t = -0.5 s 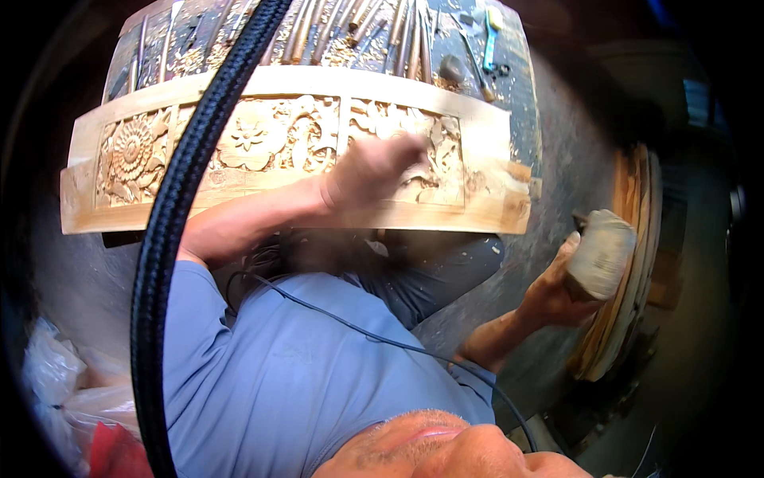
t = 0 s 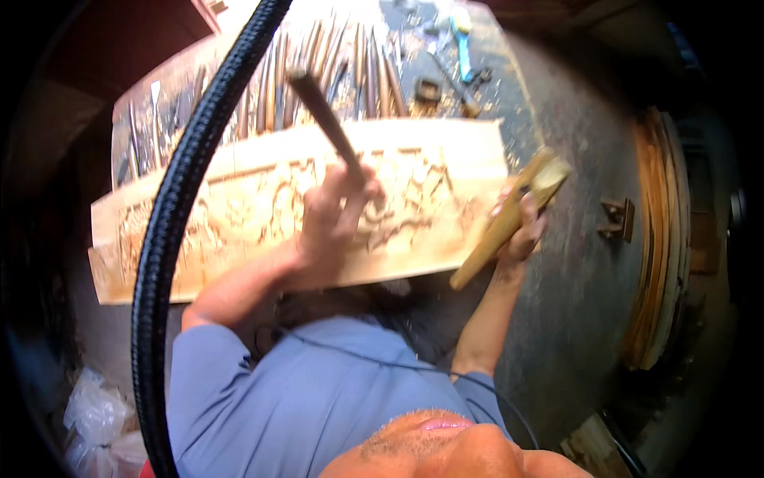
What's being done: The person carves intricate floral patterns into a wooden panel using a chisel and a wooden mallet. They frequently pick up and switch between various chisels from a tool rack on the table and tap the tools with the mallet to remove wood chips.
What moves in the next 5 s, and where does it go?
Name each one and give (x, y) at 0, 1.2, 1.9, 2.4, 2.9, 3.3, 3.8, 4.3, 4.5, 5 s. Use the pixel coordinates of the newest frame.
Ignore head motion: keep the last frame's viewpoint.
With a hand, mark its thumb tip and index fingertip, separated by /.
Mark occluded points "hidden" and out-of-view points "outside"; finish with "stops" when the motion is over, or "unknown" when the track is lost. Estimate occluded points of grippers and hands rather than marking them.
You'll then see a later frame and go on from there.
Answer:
wooden mallet: (516, 210) (490, 201) (484, 204) (485, 203) (485, 206) (485, 204) (485, 205) (485, 204) (485, 203) (476, 202)
long wooden-handled chisel: (337, 137) (345, 120) (351, 120) (351, 119) (352, 119) (353, 118) (355, 120) (354, 117) (353, 116) (336, 112)
left hand: (370, 184)/(368, 172) (367, 154)/(366, 151) (370, 156)/(369, 155) (370, 157)/(370, 156) (371, 157)/(371, 157) (372, 158)/(371, 157) (373, 158)/(372, 157) (373, 158)/(372, 158) (373, 159)/(372, 156) (373, 139)/(369, 130)
right hand: (524, 195)/(518, 185) (497, 189)/(495, 184) (490, 191)/(495, 179) (491, 191)/(495, 178) (492, 190)/(497, 178) (492, 188)/(497, 177) (492, 188)/(497, 178) (492, 188)/(497, 178) (493, 188)/(497, 177) (484, 186)/(489, 179)

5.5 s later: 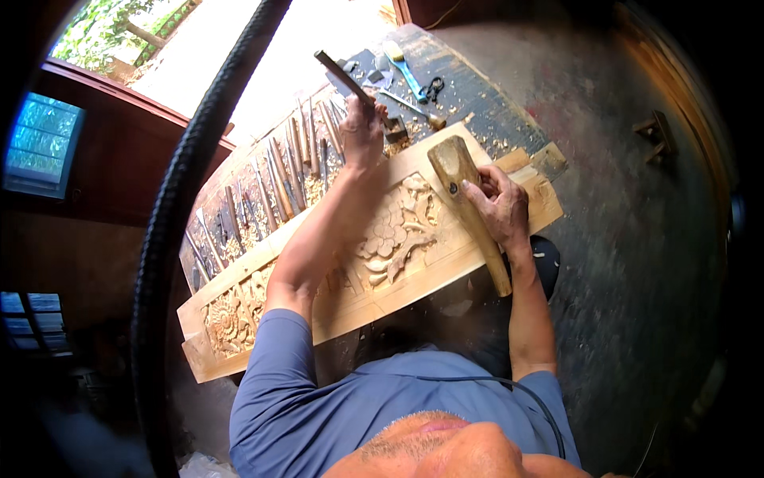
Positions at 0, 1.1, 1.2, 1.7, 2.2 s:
long wooden-handled chisel: (356, 90) (336, 218) stops
left hand: (379, 105)/(372, 103) (384, 240)/(375, 227) stops

